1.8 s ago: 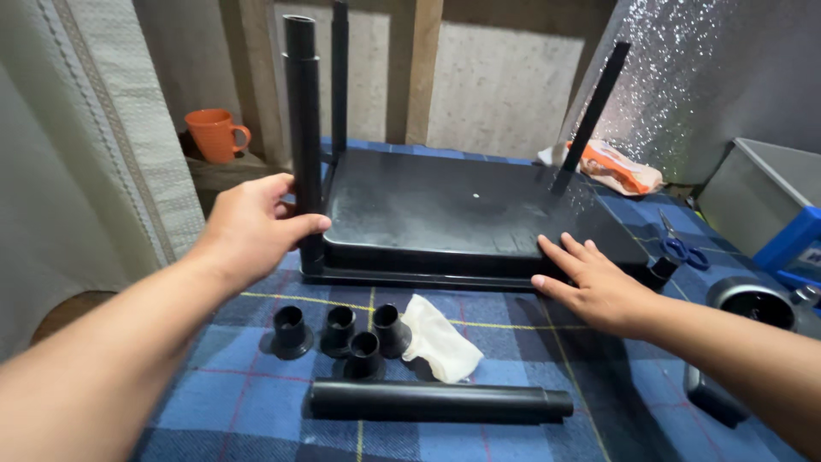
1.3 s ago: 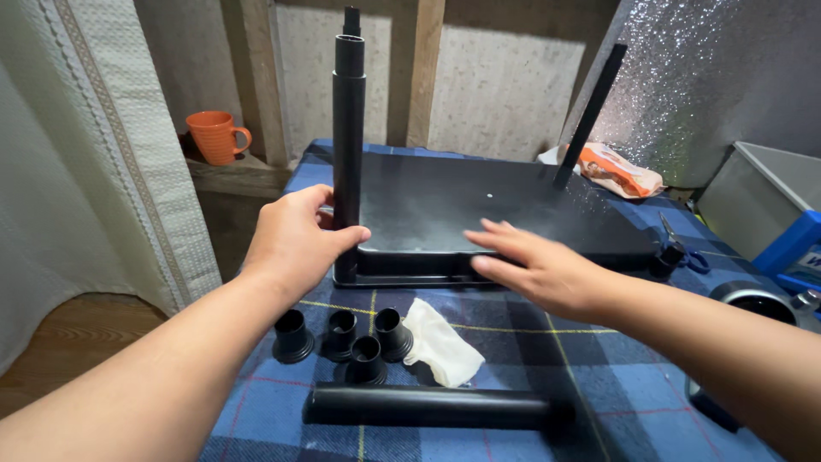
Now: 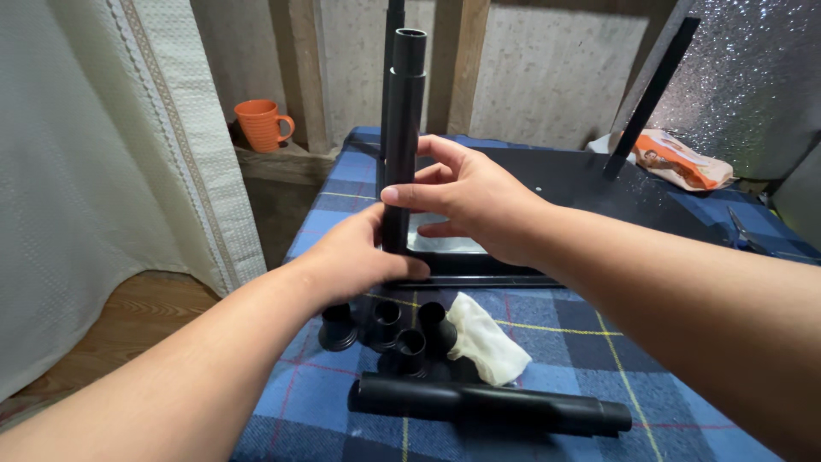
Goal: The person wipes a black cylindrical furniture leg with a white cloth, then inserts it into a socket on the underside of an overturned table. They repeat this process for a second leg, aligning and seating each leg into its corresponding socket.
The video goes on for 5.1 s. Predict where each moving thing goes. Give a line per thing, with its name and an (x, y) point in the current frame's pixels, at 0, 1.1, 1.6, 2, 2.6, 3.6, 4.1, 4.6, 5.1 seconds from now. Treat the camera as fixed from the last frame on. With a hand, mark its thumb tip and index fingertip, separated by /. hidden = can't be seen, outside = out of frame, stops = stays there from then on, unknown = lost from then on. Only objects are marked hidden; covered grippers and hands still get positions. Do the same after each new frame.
left hand: (419, 275)/(413, 231) (409, 283)/(413, 233) (404, 283)/(415, 234) (402, 277)/(413, 237) (402, 279)/(411, 234) (419, 276)/(416, 238) (415, 268)/(412, 239) (413, 274)/(413, 237) (407, 286)/(416, 235)
right hand: (390, 195)/(392, 169) (380, 189)/(389, 196) (381, 199)/(386, 193) (389, 204)/(383, 203) (376, 207)/(389, 194) (372, 198)/(394, 202) (384, 206)/(385, 209) (374, 170)/(370, 188) (378, 177)/(382, 192)

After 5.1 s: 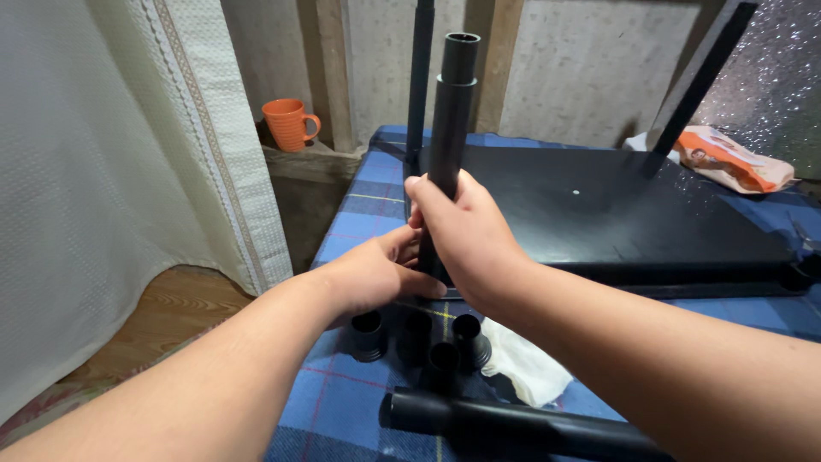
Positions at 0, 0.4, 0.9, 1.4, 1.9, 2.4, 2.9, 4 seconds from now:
black tubular furniture leg: (444, 164) (448, 163) (448, 165) (447, 165) (453, 161) (450, 165) (441, 162) (371, 147)
black plastic table: (581, 214) (580, 213) (579, 216) (579, 217) (583, 214) (586, 216) (582, 217) (563, 216)
left hand: (438, 294)/(447, 241) (413, 231)/(437, 247) (395, 220)/(430, 240) (415, 241)/(445, 233) (447, 266)/(445, 234) (467, 247)/(466, 226) (480, 221)/(466, 238) (394, 180)/(396, 203)
right hand: (412, 183)/(416, 197) (414, 180)/(422, 199) (404, 176)/(417, 213) (405, 241)/(411, 238) (545, 226)/(519, 228) (547, 240)/(519, 236) (547, 239)/(519, 222) (564, 273)/(571, 223)

